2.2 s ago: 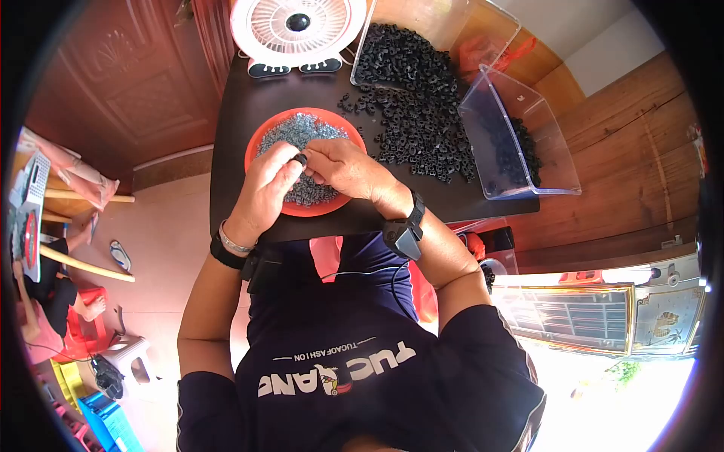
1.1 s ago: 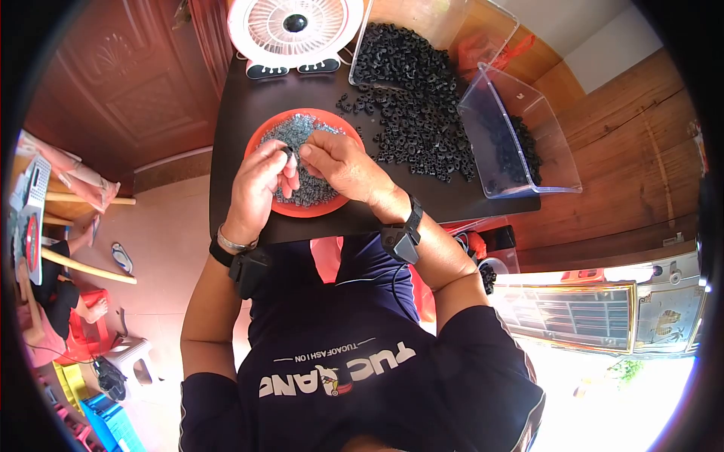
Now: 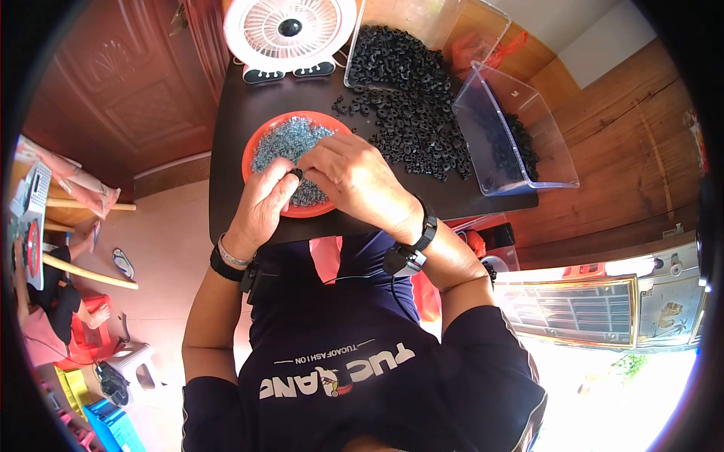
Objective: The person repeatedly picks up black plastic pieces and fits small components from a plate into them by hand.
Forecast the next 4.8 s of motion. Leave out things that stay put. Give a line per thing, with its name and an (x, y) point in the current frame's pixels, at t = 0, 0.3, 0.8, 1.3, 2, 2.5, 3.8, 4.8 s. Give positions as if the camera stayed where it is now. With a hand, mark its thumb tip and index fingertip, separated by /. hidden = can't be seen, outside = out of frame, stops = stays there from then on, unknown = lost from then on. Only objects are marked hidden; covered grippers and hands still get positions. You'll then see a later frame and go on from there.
black plastic piece: (296, 174) (285, 184) (284, 200) (287, 199) (287, 201) (288, 207) hidden (285, 187)
black plastic piece: hidden hidden hidden (369, 162) (306, 182) (292, 201) hidden (293, 184)
left hand: (294, 173)/(297, 180) (275, 177)/(295, 171) (278, 201)/(291, 208) (284, 200)/(295, 207) (282, 200)/(293, 209) (281, 204)/(295, 212) (268, 197)/(284, 202) (271, 180)/(285, 199)
right hand: (314, 175)/(308, 165) (290, 201)/(286, 172) (360, 183)/(360, 169) (372, 170)/(374, 159) (315, 177)/(308, 172) (296, 204)/(294, 199) (285, 203)/(274, 191) (299, 189)/(296, 179)

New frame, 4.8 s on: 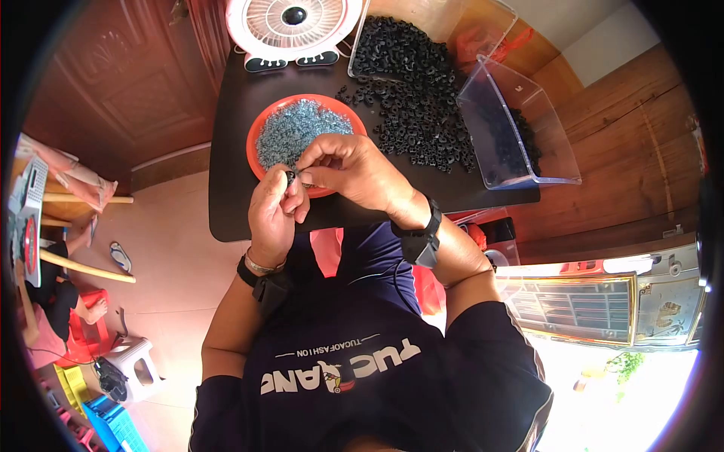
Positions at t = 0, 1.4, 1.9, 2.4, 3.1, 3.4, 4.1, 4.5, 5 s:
black plastic piece: (290, 176) (288, 193) (293, 201) hidden hidden hidden (292, 176) (302, 173) hidden
black plastic piece: (297, 173) (295, 190) hidden hidden hidden hidden hidden hidden hidden
left hand: (275, 169)/(289, 189) (285, 193)/(289, 203) (295, 201)/(300, 194) (280, 174)/(295, 175) (282, 183)/(298, 187) (280, 186)/(295, 186) (284, 181)/(304, 196) (278, 183)/(300, 189) (266, 179)/(283, 183)
right hand: (303, 178)/(301, 168) (298, 193)/(294, 186) (304, 192)/(293, 185) (287, 194)/(276, 171) (298, 201)/(281, 178) (294, 201)/(281, 172) (301, 189)/(292, 164) (313, 183)/(311, 154) (494, 99)/(498, 86)

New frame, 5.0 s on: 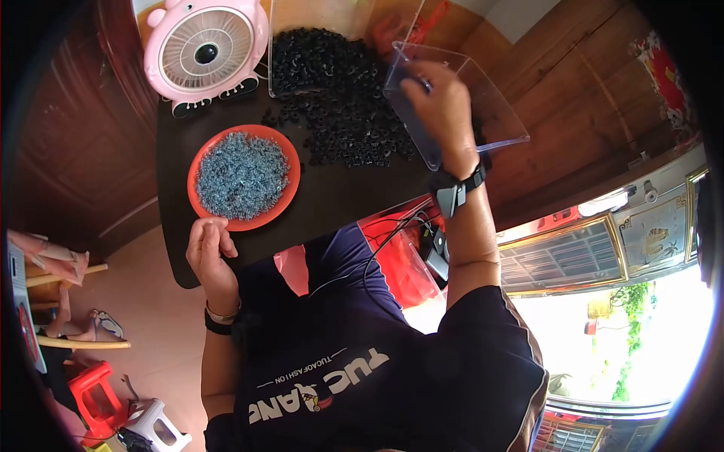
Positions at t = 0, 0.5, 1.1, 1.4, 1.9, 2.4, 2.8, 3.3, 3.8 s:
black plastic piece: hidden hidden hidden hidden hidden (316, 133) (264, 190) (241, 236) (217, 232)
left hand: (206, 223)/(224, 222) (219, 221)/(236, 224) (227, 221)/(241, 224) (230, 224)/(244, 227) (227, 230)/(240, 232) (229, 231)/(242, 234) (237, 227)/(251, 230) (232, 235)/(247, 240) (214, 233)/(225, 236)
right hand: (409, 82)/(411, 68) (345, 144)/(339, 136) (346, 138)/(343, 135) (349, 127)/(343, 125) (340, 138)/(339, 133) (321, 137)/(319, 135) (275, 195)/(256, 182) (248, 244)/(238, 229) (243, 184)/(246, 181)

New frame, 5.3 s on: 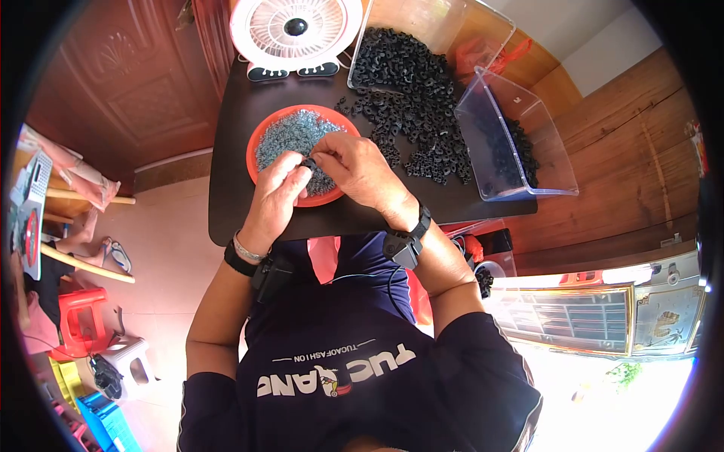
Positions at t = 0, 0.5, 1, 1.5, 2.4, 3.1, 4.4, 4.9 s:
black plastic piece: (308, 164) (295, 153) (295, 170) (291, 181) (282, 202) (287, 206) (289, 213) (287, 201)
black plastic piece: hidden hidden hidden hidden hidden (368, 154) (291, 207) hidden
left hand: (306, 171)/(309, 169) (294, 157)/(296, 155) (294, 175)/(293, 172) (290, 183)/(294, 181) (276, 200)/(286, 206) (282, 207)/(291, 213) (286, 213)/(295, 215) (279, 195)/(292, 203)
right hand: (319, 159)/(319, 155) (329, 150)/(328, 145) (325, 161)/(326, 155) (314, 180)/(309, 171) (418, 174)/(412, 166) (370, 159)/(371, 152) (298, 208)/(289, 199) (290, 214)/(276, 185)

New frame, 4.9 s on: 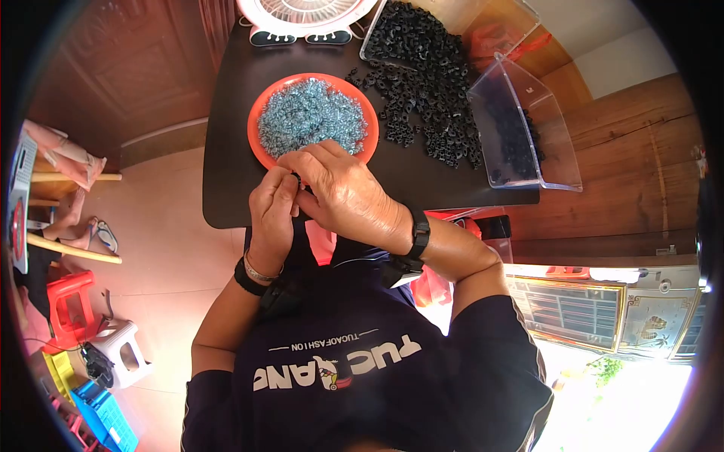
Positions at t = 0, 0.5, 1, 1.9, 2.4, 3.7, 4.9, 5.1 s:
black plastic piece: hidden hidden hidden hidden hidden hidden (342, 162) (325, 165)
left hand: (288, 172)/(302, 181) (287, 180)/(308, 177) (297, 181)/(321, 181) (247, 165)/(258, 161) (269, 169)/(261, 163) (269, 172)/(262, 166) (345, 166)/(345, 149) (327, 168)/(327, 158)
right hand: (301, 194)/(288, 162) (303, 200)/(290, 166) (313, 200)/(307, 165) (549, 101)/(575, 91) (488, 117)/(488, 113) (429, 119)/(422, 112) (352, 158)/(338, 146) (334, 155)/(320, 149)

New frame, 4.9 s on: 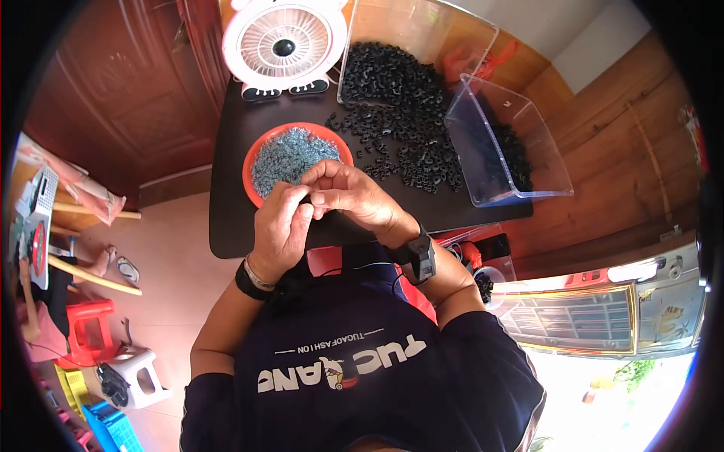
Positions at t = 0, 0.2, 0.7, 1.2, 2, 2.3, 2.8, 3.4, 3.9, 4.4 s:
black plastic piece: (307, 199) (295, 202) (261, 203) (265, 208) (304, 211) (303, 224) (290, 220) (286, 220) (302, 220) (294, 222)
black plastic piece: hidden hidden hidden hidden hidden hidden hidden hidden (303, 191) (312, 204)
left hand: (308, 202)/(309, 188) (297, 205)/(297, 196) (258, 206)/(264, 213) (264, 211)/(269, 214) (305, 216)/(301, 210) (304, 225)/(305, 222) (288, 223)/(293, 225) (284, 223)/(290, 225) (298, 222)/(309, 221) (289, 227)/(299, 226)
right hand: (313, 195)/(305, 186) (299, 193)/(292, 190) (301, 169)/(299, 161) (310, 151)/(308, 146) (307, 197)/(309, 192) (305, 217)/(309, 211) (387, 153)/(385, 149) (380, 144)/(376, 138) (309, 189)/(303, 188) (316, 206)/(315, 200)

